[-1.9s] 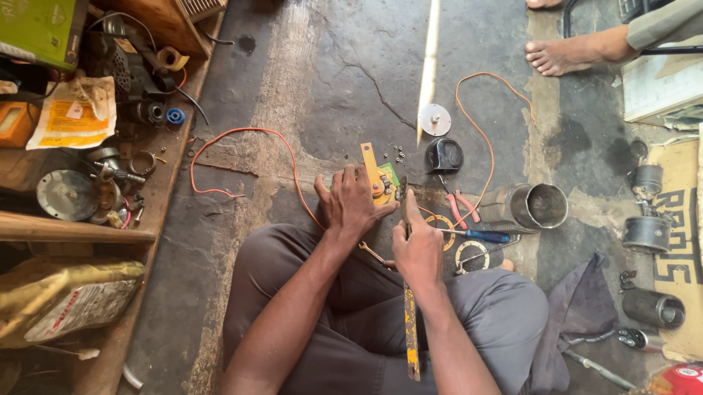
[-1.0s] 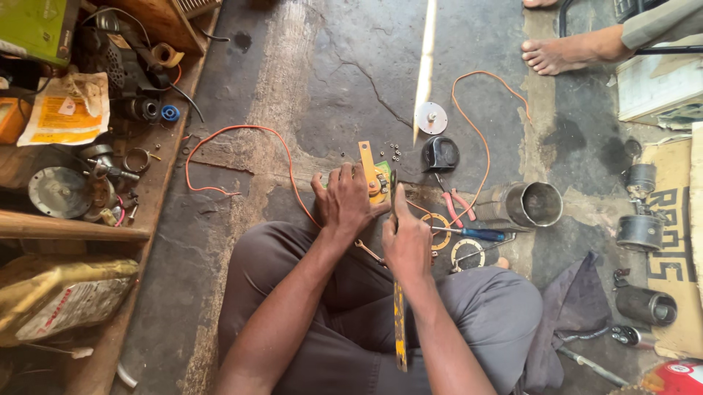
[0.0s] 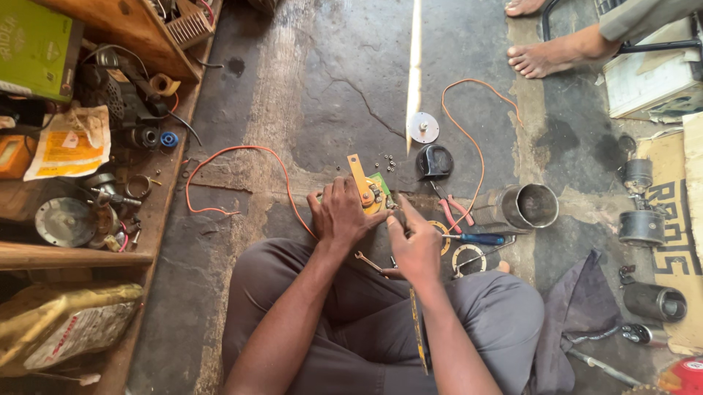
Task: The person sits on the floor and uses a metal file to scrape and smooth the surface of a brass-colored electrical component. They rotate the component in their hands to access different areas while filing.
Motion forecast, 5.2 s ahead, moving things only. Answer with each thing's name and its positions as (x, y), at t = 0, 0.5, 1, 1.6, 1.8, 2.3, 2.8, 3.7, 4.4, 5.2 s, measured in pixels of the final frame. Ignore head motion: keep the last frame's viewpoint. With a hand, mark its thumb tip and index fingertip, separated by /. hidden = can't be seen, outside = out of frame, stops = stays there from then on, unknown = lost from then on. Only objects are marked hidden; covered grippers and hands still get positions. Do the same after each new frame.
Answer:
long flat yellow metal file blade: (411, 290) (410, 285) (401, 290) (400, 292) (397, 287) (417, 292) (400, 289) (389, 287) (403, 297) (390, 285)
left hand: (390, 212)/(352, 184) (388, 212)/(354, 184) (386, 215)/(354, 185) (389, 210)/(355, 186) (386, 213)/(355, 186) (389, 218)/(349, 168) (368, 180)/(355, 187) (369, 180)/(355, 186) (370, 181)/(356, 186) (375, 183)/(360, 187)
right hand: (392, 220)/(401, 193) (384, 226)/(398, 214) (391, 226)/(403, 190) (389, 224)/(393, 190) (389, 227)/(392, 193) (400, 227)/(407, 191) (387, 223)/(392, 189) (381, 225)/(391, 194) (391, 225)/(404, 189) (392, 225)/(394, 216)

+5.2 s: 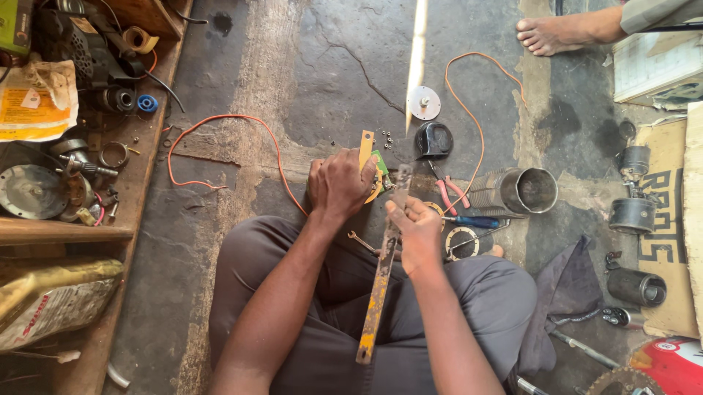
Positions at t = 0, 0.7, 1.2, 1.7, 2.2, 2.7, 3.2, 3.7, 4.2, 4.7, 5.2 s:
long flat yellow metal file blade: (384, 264) (381, 268) (384, 262) (382, 252) (378, 250) (390, 242) (390, 239) (382, 248) (383, 253) (388, 238) (383, 248)
right hand: (390, 203)/(392, 194) (376, 216)/(399, 173) (379, 202)/(400, 161) (379, 198)/(400, 154) (383, 193)/(404, 157) (398, 179)/(412, 145) (392, 176)/(408, 145) (386, 196)/(405, 157) (387, 193)/(403, 154) (389, 182)/(407, 144) (386, 193)/(407, 154)

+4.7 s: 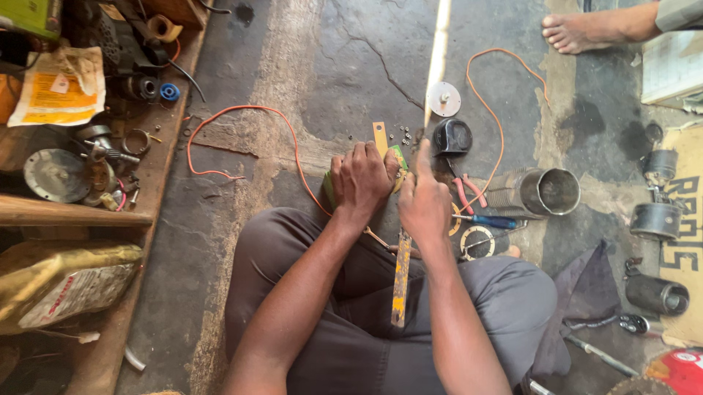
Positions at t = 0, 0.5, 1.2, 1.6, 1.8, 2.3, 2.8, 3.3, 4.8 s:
long flat yellow metal file blade: (405, 234) (400, 244) (394, 252) (393, 245) (395, 241) (393, 242) (388, 256) (388, 257) (391, 249)
right hand: (409, 178)/(429, 140) (405, 189)/(428, 150) (397, 198)/(420, 157) (400, 196)/(423, 158) (404, 186)/(427, 151) (401, 192)/(427, 156) (398, 205)/(423, 169) (399, 203)/(425, 165) (400, 195)/(426, 159)

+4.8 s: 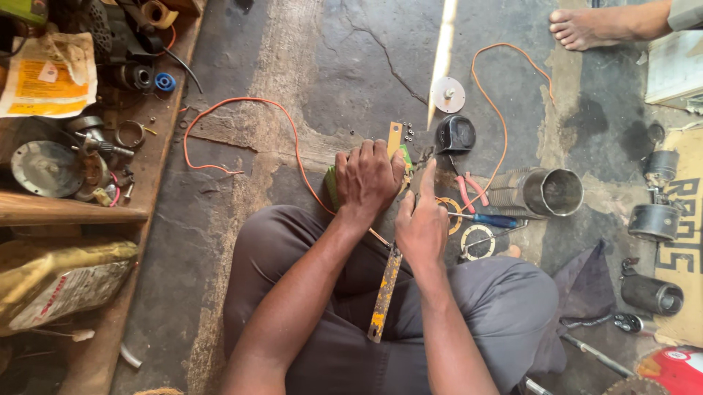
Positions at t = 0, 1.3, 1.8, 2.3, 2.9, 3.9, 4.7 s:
long flat yellow metal file blade: (397, 248) (389, 264) (392, 262) (389, 271) (396, 258) (438, 284) (434, 285)
left hand: (399, 151)/(382, 155) (402, 150)/(383, 151) (402, 152)/(384, 153) (402, 151)/(384, 153) (404, 152)/(384, 152) (405, 194)/(407, 150) (407, 191)/(406, 148)
right hand: (409, 193)/(436, 157) (400, 210)/(428, 173) (399, 214)/(426, 177) (398, 215)/(425, 178) (411, 213)/(444, 181) (420, 231)/(423, 187) (412, 232)/(419, 185)

